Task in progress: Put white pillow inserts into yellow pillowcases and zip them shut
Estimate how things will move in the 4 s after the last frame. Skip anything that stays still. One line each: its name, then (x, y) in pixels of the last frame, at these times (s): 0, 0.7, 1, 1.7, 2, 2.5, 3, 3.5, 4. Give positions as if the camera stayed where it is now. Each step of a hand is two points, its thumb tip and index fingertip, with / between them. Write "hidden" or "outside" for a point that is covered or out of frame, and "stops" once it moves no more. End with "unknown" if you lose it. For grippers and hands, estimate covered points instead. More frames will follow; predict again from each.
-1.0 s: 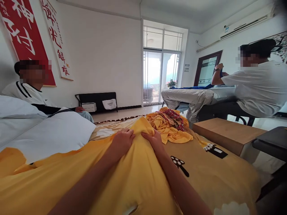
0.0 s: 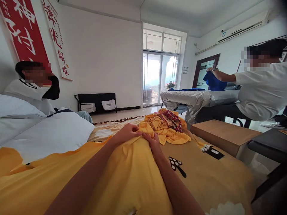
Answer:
pillow in yellow pillowcase: (99, 179) (101, 175) (101, 176) (101, 171) (99, 173) (100, 175) (98, 172) (98, 156) (164, 104)
left hand: (142, 134)/(139, 135) (140, 125)/(135, 127) (139, 125)/(136, 126) (138, 121)/(135, 118) (142, 119)/(138, 120) (139, 115)/(138, 119) (133, 111)/(130, 116) (131, 78)/(130, 80) outside
right hand: (143, 134)/(143, 131) (152, 138)/(155, 139) (137, 146)/(140, 153) (141, 121)/(142, 127) (139, 119)/(139, 122) (146, 137)/(146, 144) (153, 132)/(156, 142) (157, 142)/(159, 154) (233, 123)/(223, 132)

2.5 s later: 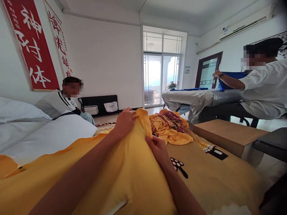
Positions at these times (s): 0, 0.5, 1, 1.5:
pillow in yellow pillowcase: (101, 173) (99, 171) (98, 155) (157, 106)
left hand: (138, 116)/(137, 120) (131, 112)/(129, 117) (128, 81)/(126, 84) outside
right hand: (145, 138)/(145, 144) (152, 133)/(155, 142) (155, 142)/(157, 153) (223, 121)/(215, 131)

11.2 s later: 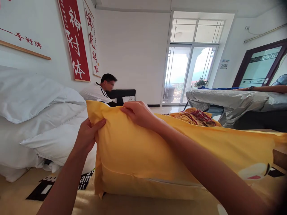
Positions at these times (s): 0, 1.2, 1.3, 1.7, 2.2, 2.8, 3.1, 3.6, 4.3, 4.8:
pillow in yellow pillowcase: (170, 155) (167, 154) (167, 153) (162, 152) (163, 162) (162, 162) (168, 165) (169, 166) (173, 167) (176, 164)
left hand: (107, 119)/(104, 116) (104, 116)/(101, 116) (102, 117)/(99, 116) (108, 118)/(102, 115) (104, 119)/(103, 119) (107, 122)/(105, 123) (109, 125)/(105, 123) (112, 126)/(109, 127) (141, 158)/(148, 151) (135, 147)/(146, 146)
right hand: (122, 109)/(129, 116) (163, 128)/(166, 120) (175, 129)/(177, 121) (197, 122)/(206, 131) (191, 127)/(203, 137) (190, 128)/(201, 137) (189, 127)/(198, 136) (188, 127)/(199, 136) (188, 127)/(197, 136) (190, 132)/(195, 135)

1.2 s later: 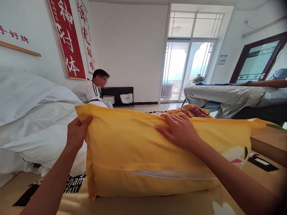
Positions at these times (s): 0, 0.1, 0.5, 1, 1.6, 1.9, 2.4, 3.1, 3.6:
pillow in yellow pillowcase: (161, 154) (161, 153) (155, 152) (157, 162) (156, 163) (162, 165) (164, 166) (168, 167) (170, 165)
left hand: (94, 116)/(91, 115) (92, 117)/(90, 116) (98, 117)/(93, 114) (96, 118)/(95, 118) (99, 121)/(97, 122) (101, 125)/(98, 123) (105, 125)/(102, 127) (134, 159)/(142, 151) (128, 147)/(139, 147)
right hand: (157, 127)/(161, 118) (170, 127)/(173, 119) (193, 119)/(203, 128) (187, 125)/(199, 135) (186, 125)/(197, 134) (185, 125)/(194, 133) (184, 125)/(195, 133) (184, 125)/(193, 133) (186, 130)/(191, 133)

